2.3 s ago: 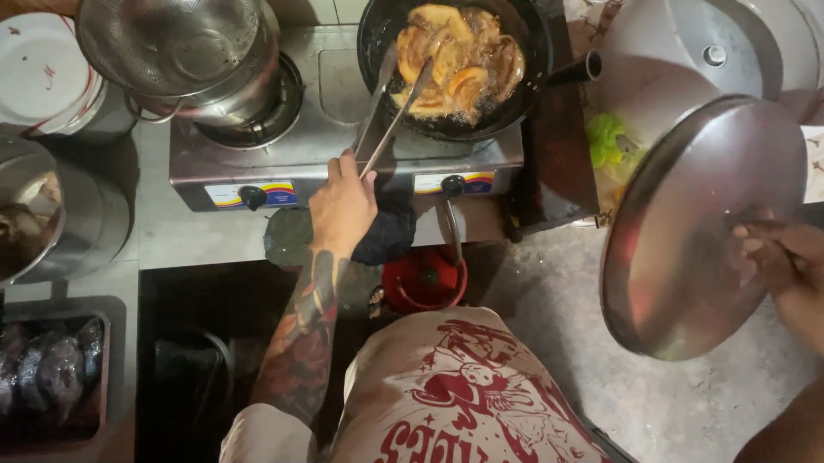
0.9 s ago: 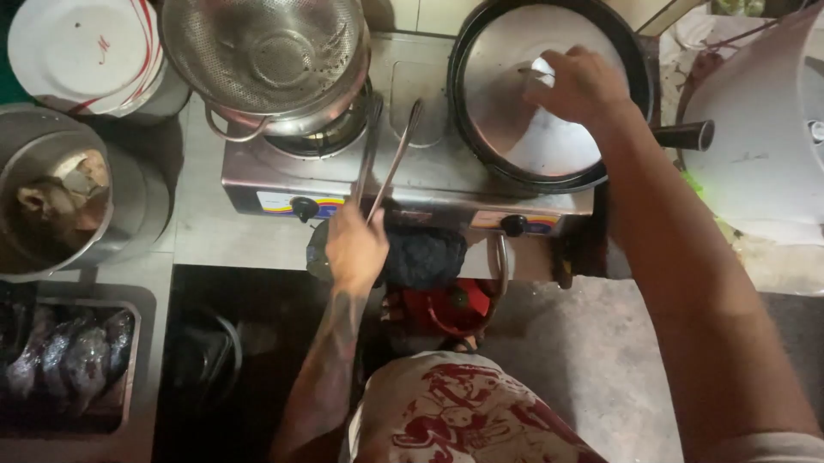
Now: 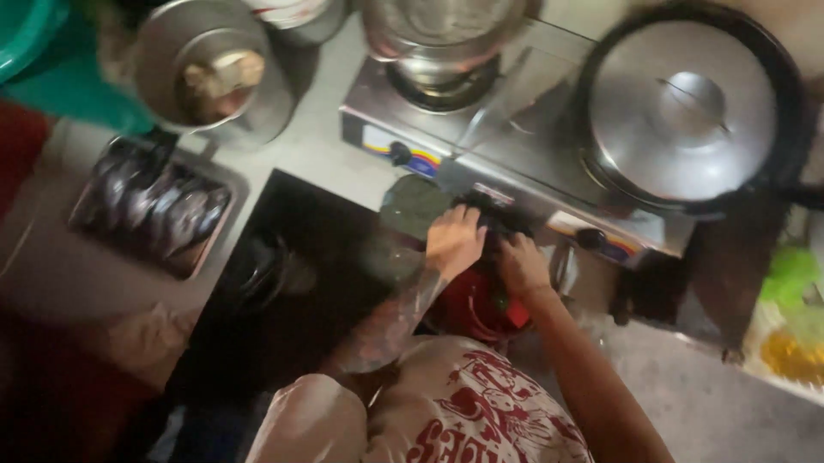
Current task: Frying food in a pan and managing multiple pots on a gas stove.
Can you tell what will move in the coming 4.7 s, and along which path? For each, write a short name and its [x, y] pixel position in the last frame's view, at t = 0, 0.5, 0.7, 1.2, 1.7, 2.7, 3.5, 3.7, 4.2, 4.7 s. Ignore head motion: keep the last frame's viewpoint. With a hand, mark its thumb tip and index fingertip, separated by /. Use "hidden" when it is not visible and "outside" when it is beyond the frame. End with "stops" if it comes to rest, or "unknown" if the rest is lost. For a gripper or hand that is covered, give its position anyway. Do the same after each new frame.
metal pot with black handle: [209, 71] [209, 71] [209, 71] [209, 71] [209, 71] [253, 100] [261, 102] stops
left hand: [485, 229]/[476, 214] [456, 219]/[449, 218] [446, 238]/[444, 226] [377, 310]/[372, 308] [260, 171]/[272, 178] [234, 153]/[242, 162] [440, 231]/[434, 218] [434, 226]/[435, 222] stops
right hand: [495, 256]/[499, 237] [499, 250]/[505, 252] [504, 250]/[504, 250] [501, 249]/[511, 242] [507, 248]/[517, 244] [510, 255]/[515, 245] [511, 258]/[517, 254] [505, 255]/[513, 249] [504, 266]/[516, 249] [514, 260]/[513, 264]

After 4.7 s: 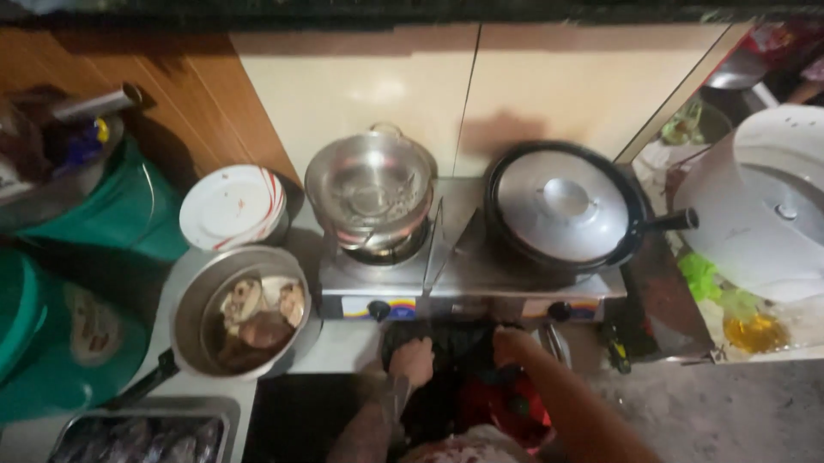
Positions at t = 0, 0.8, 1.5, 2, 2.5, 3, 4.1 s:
right hand: [507, 357]/[507, 361] [508, 358]/[505, 360] [494, 369]/[501, 343] stops

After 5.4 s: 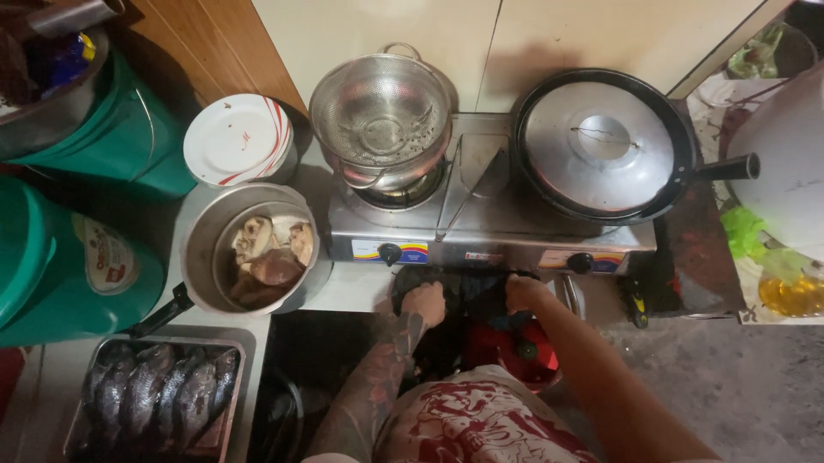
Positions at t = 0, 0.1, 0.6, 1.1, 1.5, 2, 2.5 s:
dark blue pot holder: [487, 293] [485, 292] [487, 293] [487, 295] [486, 299] [490, 292] [517, 294]
left hand: [440, 298]/[436, 299] [440, 298]/[436, 299] [439, 297]/[436, 296] [440, 301]/[437, 298] [442, 306]/[436, 298] [492, 311]/[483, 307] [477, 241]/[460, 229]
right hand: [505, 316]/[515, 292] [510, 319]/[514, 293] [512, 309]/[508, 294] [510, 311]/[512, 289] [508, 307]/[516, 292] [498, 300]/[504, 287] [547, 277]/[538, 273]

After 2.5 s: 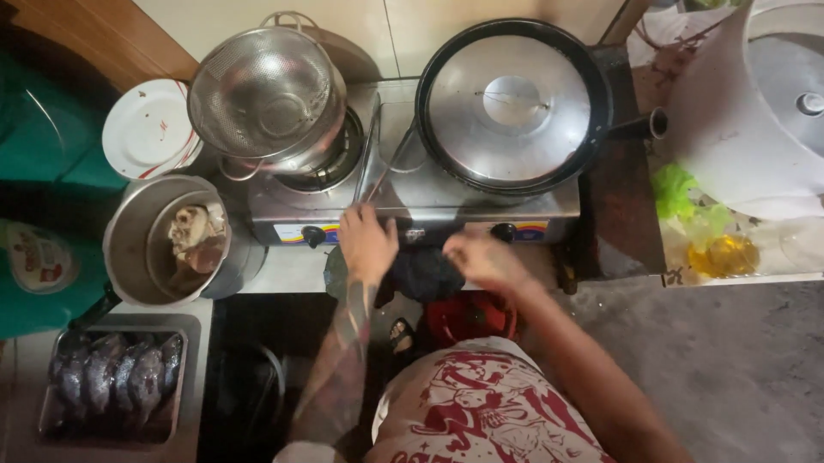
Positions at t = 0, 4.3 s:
metal tongs: [379, 161] [505, 153]
round aluminum lid: [509, 108] [714, 453]
left hand: [392, 221]/[375, 210] [468, 188]/[482, 165]
right hand: [453, 256]/[448, 252] outside/[733, 453]

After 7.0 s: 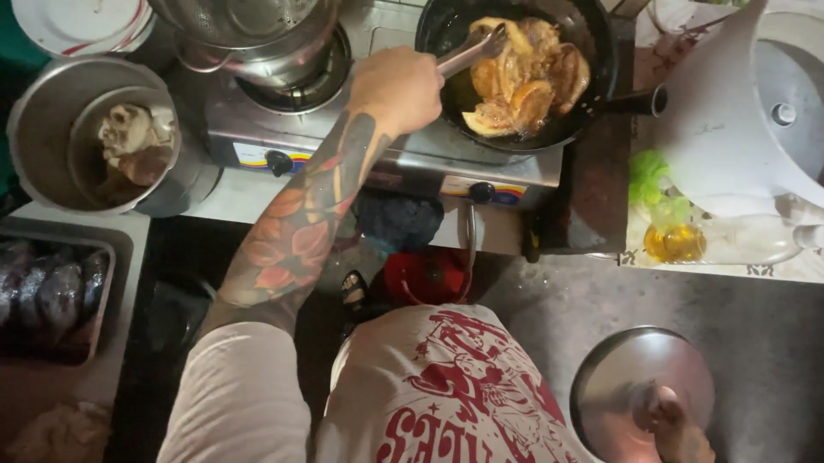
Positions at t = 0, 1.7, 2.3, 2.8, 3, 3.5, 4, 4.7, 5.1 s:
metal tongs: [463, 55] [449, 62] [455, 4] [453, 23] [499, 61] [500, 43] [437, 34] [499, 83] [470, 102]
round aluminum lid: [642, 396] [629, 395] stops
fried pork slices: [525, 77] [523, 96] [531, 72] [531, 72] [532, 74] [520, 69] [523, 76] [523, 69] [526, 68]
left hand: [435, 88]/[419, 96] [399, 62]/[397, 43] [409, 30]/[402, 9] [407, 48]/[403, 36] [441, 74]/[460, 54] [459, 56]/[460, 32] [379, 76]/[369, 63] [442, 103]/[452, 76] [436, 117]/[432, 89]
right hand: [659, 416]/[668, 415] [641, 408]/[646, 408] [636, 409]/[647, 393] [649, 414]/[647, 405] [641, 407]/[645, 401] [641, 411]/[639, 403] [640, 404]/[632, 402] [647, 419]/[634, 413] [644, 414]/[638, 407]

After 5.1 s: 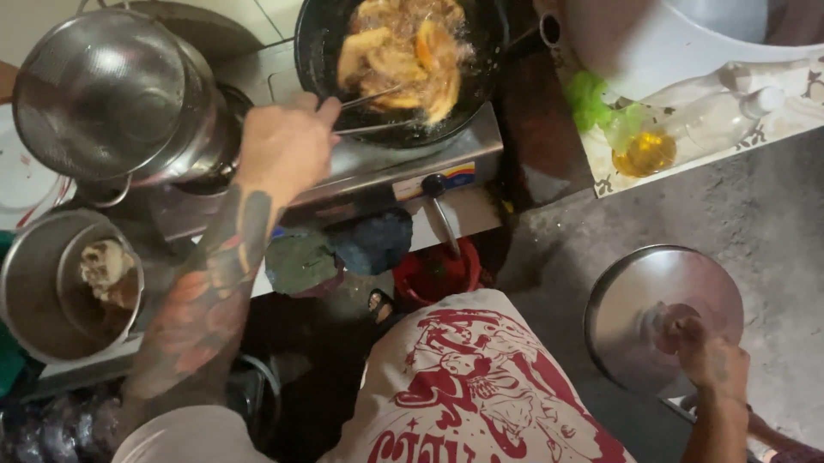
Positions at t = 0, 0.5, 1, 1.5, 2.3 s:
metal tongs: [367, 113] [319, 65] [335, 110] [400, 82] [355, 29]
left hand: [341, 142]/[326, 117] [296, 92]/[282, 88] [314, 139]/[302, 116] [374, 121]/[358, 86] [329, 69]/[313, 46]

